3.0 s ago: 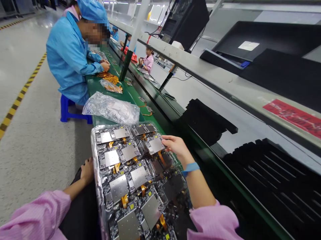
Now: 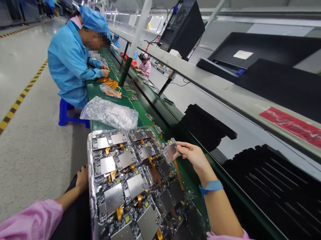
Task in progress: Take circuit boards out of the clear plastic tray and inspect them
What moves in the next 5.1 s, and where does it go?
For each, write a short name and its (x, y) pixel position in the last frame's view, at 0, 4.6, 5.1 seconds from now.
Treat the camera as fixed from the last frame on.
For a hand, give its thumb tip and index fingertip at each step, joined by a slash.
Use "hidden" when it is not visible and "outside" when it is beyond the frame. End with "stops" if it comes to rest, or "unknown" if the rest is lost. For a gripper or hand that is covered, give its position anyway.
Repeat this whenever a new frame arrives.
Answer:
circuit board with orange ribbon cable: (172, 151) (156, 149) (156, 149)
right hand: (176, 146)/(174, 143) (158, 171)/(158, 166) outside/(226, 238)

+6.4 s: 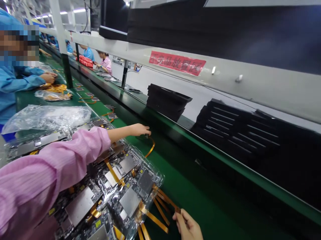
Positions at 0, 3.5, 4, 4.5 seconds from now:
circuit board with orange ribbon cable: (147, 134) (132, 133) (137, 130) (138, 169)
left hand: (142, 132)/(149, 135) (126, 135)/(139, 131) (136, 132)/(138, 130) (123, 157)/(122, 146)

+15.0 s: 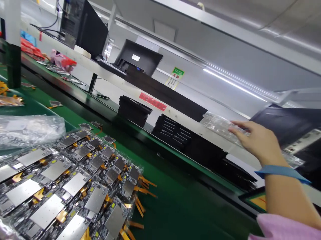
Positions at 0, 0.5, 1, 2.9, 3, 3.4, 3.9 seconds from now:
clear plastic tray: (236, 133) (239, 133) (239, 138) (143, 131) (115, 151) (91, 188) (97, 184)

